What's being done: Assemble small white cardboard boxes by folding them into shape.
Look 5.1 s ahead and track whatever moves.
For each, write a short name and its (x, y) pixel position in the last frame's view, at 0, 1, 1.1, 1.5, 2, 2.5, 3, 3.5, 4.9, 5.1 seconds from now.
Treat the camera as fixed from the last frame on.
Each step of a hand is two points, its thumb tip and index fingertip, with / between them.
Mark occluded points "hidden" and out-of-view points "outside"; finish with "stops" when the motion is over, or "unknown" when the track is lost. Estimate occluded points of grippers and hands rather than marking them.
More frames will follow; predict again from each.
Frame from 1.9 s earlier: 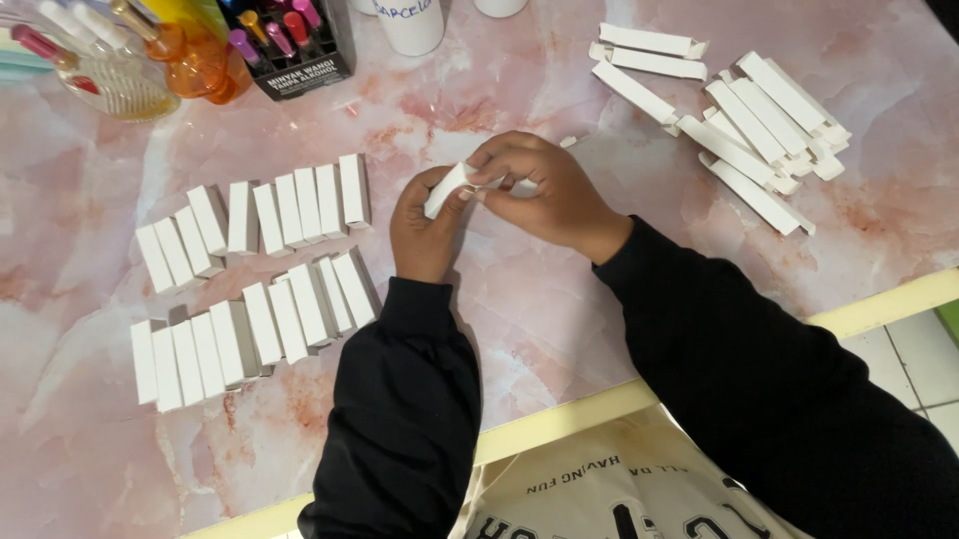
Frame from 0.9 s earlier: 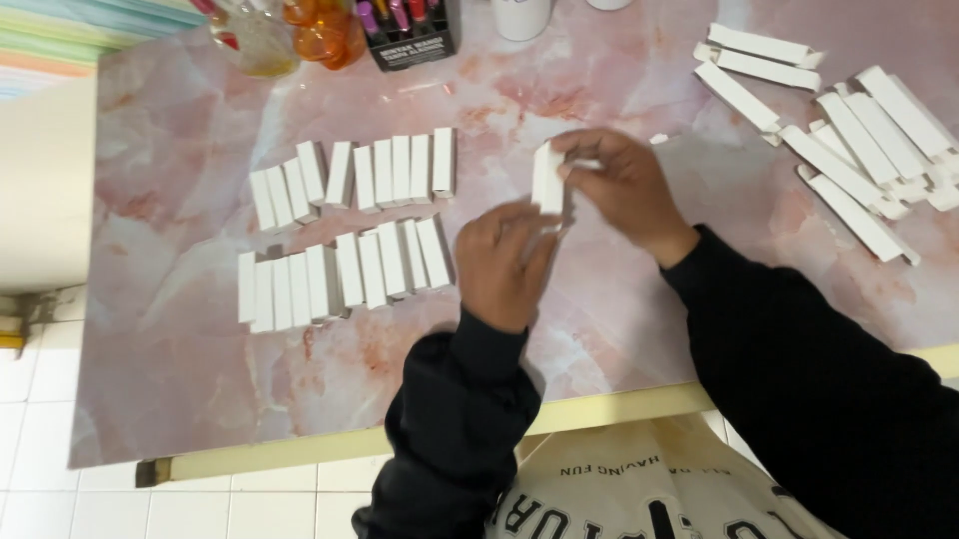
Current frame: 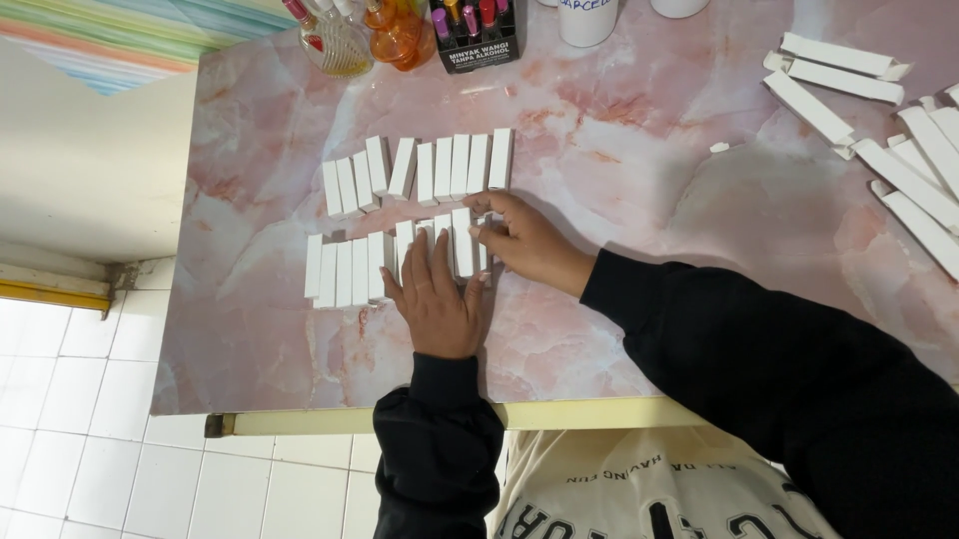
small white folded cardboard box: (482, 249) (494, 226) stops
white cardboard box blank with end flaps: (908, 183) (908, 183) (908, 183) (908, 183) outside (952, 144) (615, 106) (607, 126) (629, 129) (634, 136)
flat white cardboard box blank: (922, 232) (922, 232) (922, 232) (922, 232) outside (939, 201) outside stops
left hand: (487, 271)/(442, 235) (649, 166)/(656, 152) (649, 164)/(658, 152) (659, 157)/(671, 144) (909, 167)/(957, 128) (893, 139)/(938, 120) (609, 130)/(592, 118) (596, 130)/(568, 103) (600, 142)/(588, 132) (606, 142)/(594, 142)
right hand: (474, 229)/(463, 205) (668, 166)/(666, 145) (675, 158)/(670, 142) (694, 169)/(688, 137) outside outside (628, 90)/(640, 76) (647, 136)/(642, 123) (642, 140)/(643, 110) (645, 126)/(648, 123)

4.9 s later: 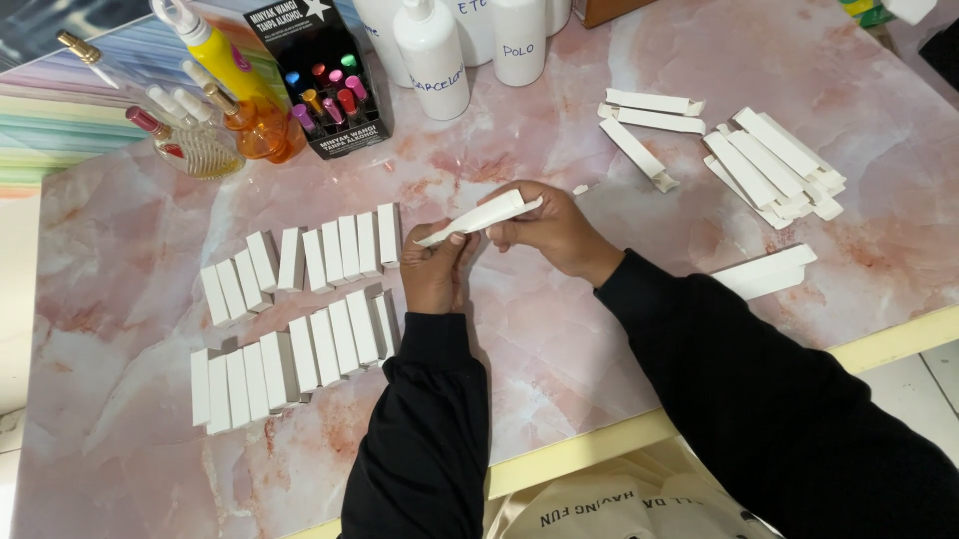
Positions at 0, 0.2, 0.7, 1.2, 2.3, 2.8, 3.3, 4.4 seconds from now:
white cardboard box blank with end flaps: (479, 219) (485, 225) (492, 221) (487, 209) (505, 184) (499, 192) (487, 209) (473, 226)
left hand: (460, 231)/(447, 224) (463, 232)/(453, 233) (462, 233)/(459, 231) (454, 216)/(442, 197) (491, 224)/(479, 222) (496, 229)/(467, 203) (457, 219)/(443, 205) (455, 230)/(444, 224)
right hand: (486, 232)/(482, 206) (487, 219)/(490, 215) (499, 205)/(503, 215) (503, 184)/(504, 192) (496, 181)/(499, 177) (489, 201)/(492, 185) (488, 214)/(495, 202) (483, 223)/(481, 207)

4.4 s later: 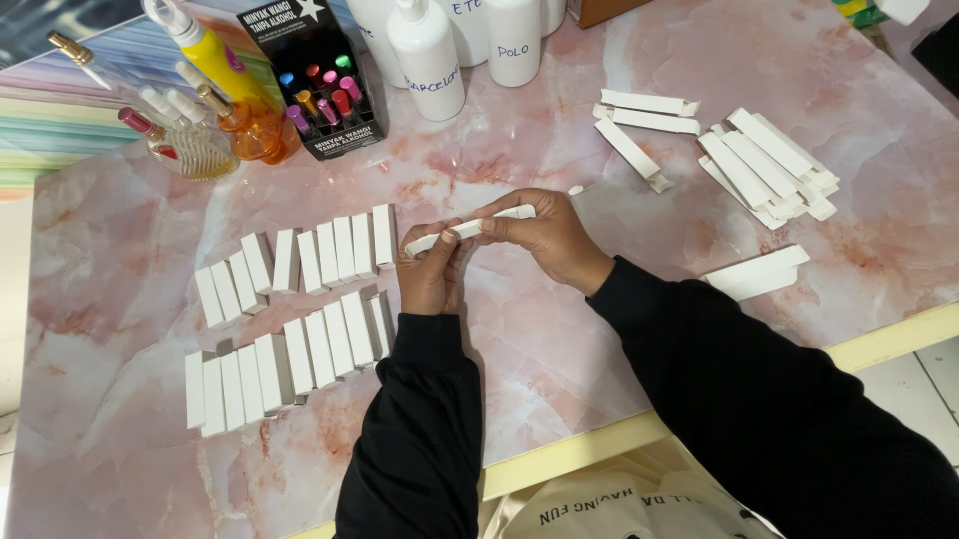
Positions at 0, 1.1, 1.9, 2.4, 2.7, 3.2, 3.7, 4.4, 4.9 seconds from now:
white cardboard box blank with end flaps: (470, 228) (470, 228) (468, 201) (486, 186) (488, 182) (479, 197) stops
left hand: (452, 231)/(441, 225) (464, 230)/(446, 215) (428, 219)/(424, 210) (447, 222)/(436, 218) (439, 216)/(443, 211) (459, 219)/(441, 219) (453, 223)/(426, 212) (447, 219)/(435, 210) (439, 216)/(436, 219)
right hand: (481, 225)/(478, 208) (485, 234)/(479, 222) (501, 198)/(505, 181) (507, 181)/(516, 152) (516, 175)/(523, 151) (502, 187)/(507, 157) (497, 190)/(503, 161) (496, 198)/(493, 171) (501, 192)/(501, 164)

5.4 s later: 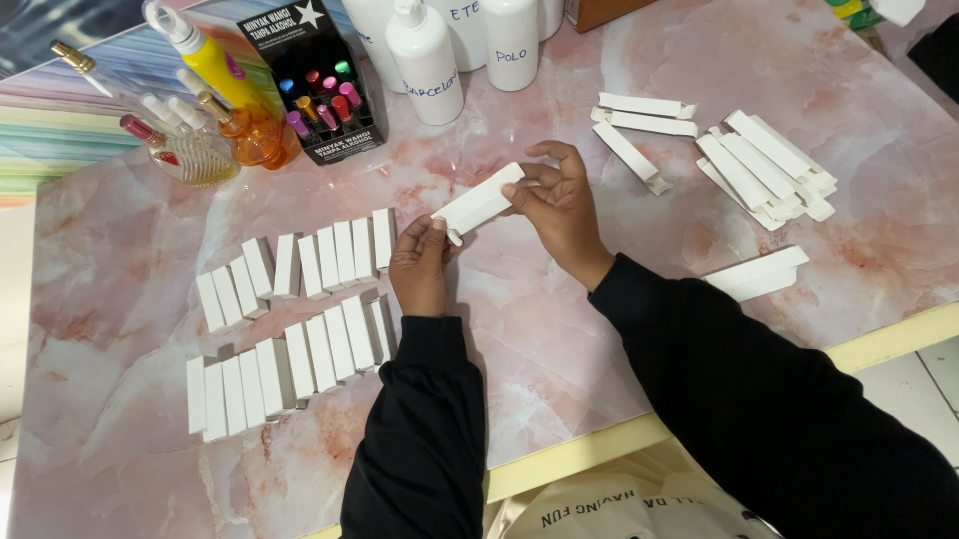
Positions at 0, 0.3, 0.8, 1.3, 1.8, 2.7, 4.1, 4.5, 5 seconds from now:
white cardboard box blank with end flaps: (478, 202) (475, 207) (478, 211) (461, 223) (479, 213) (487, 198) (494, 212) (496, 199) (507, 202)
left hand: (439, 221)/(435, 216) (437, 222)/(433, 217) (443, 224)/(437, 220) (430, 224)/(425, 220) (444, 220)/(439, 218) (459, 224)/(461, 218) (518, 250)/(477, 210) (495, 241)/(481, 223) (489, 232)/(486, 216)
right hand: (507, 187)/(525, 154) (521, 173)/(507, 164) (504, 187)/(500, 178) (485, 218)/(484, 213) (504, 187)/(514, 155) (518, 173)/(513, 167) (500, 208)/(508, 202) (494, 206)/(491, 184) (498, 190)/(508, 188)

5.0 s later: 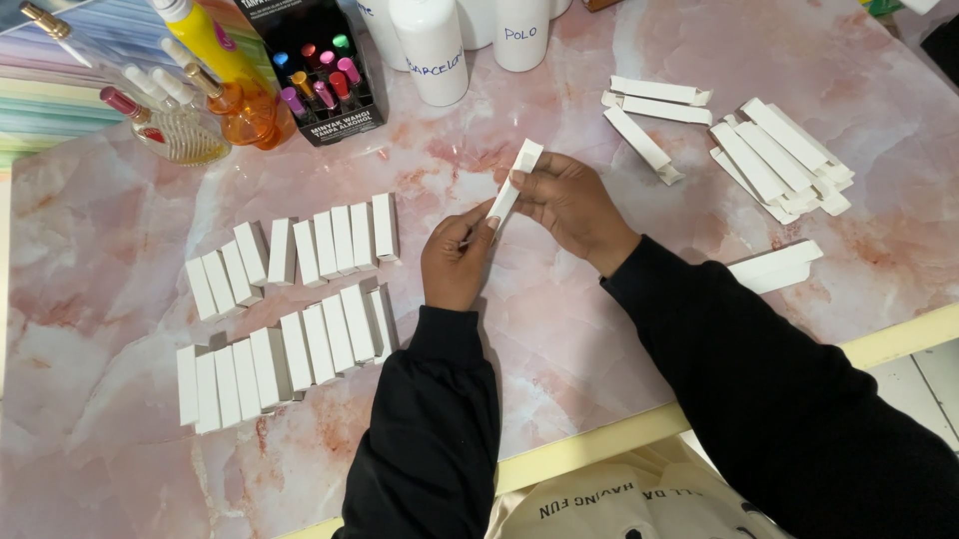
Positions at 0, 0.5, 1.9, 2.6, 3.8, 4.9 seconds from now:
white cardboard box blank with end flaps: (511, 187) (497, 199) (499, 188) (492, 206) (478, 222) (485, 204)
left hand: (492, 219)/(489, 201) (500, 228)/(481, 202) (485, 223)/(469, 208) (507, 230)/(490, 189) (466, 223)/(456, 195) (488, 227)/(496, 198)
right hand: (503, 175)/(512, 173) (493, 182)/(499, 174) (498, 176)/(500, 170) (497, 184)/(491, 177) (484, 224)/(468, 188) (493, 209)/(483, 193)

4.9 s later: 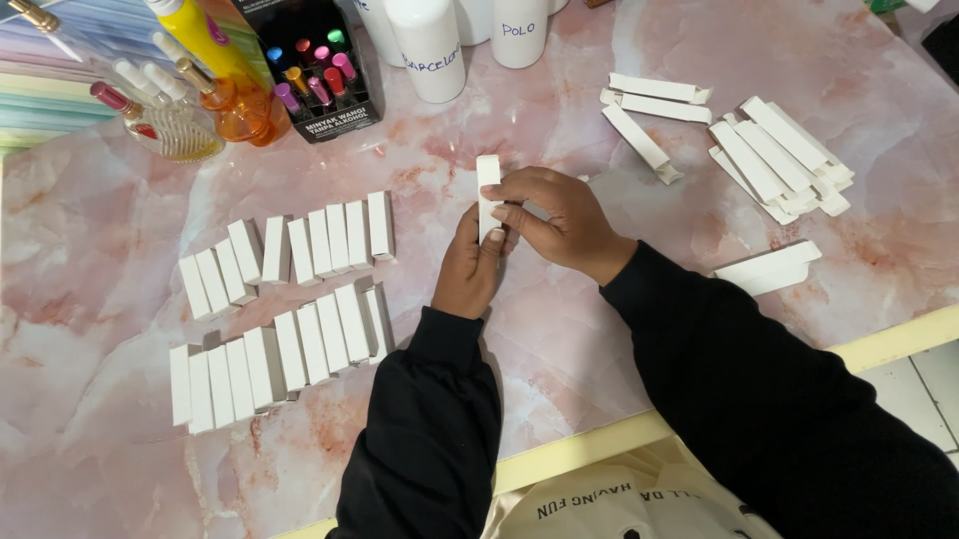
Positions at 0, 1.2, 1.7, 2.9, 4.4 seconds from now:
white cardboard box blank with end flaps: (489, 199) (485, 222) (482, 229) (494, 225) (491, 218)
left hand: (491, 223)/(499, 194) (486, 219)/(497, 222) (508, 229)/(495, 222) (506, 231)/(496, 199) (497, 225)/(493, 201)
right hand: (496, 205)/(487, 188) (496, 203)/(494, 192) (497, 207)/(491, 198) (516, 208)/(512, 200) (500, 214)/(503, 206)

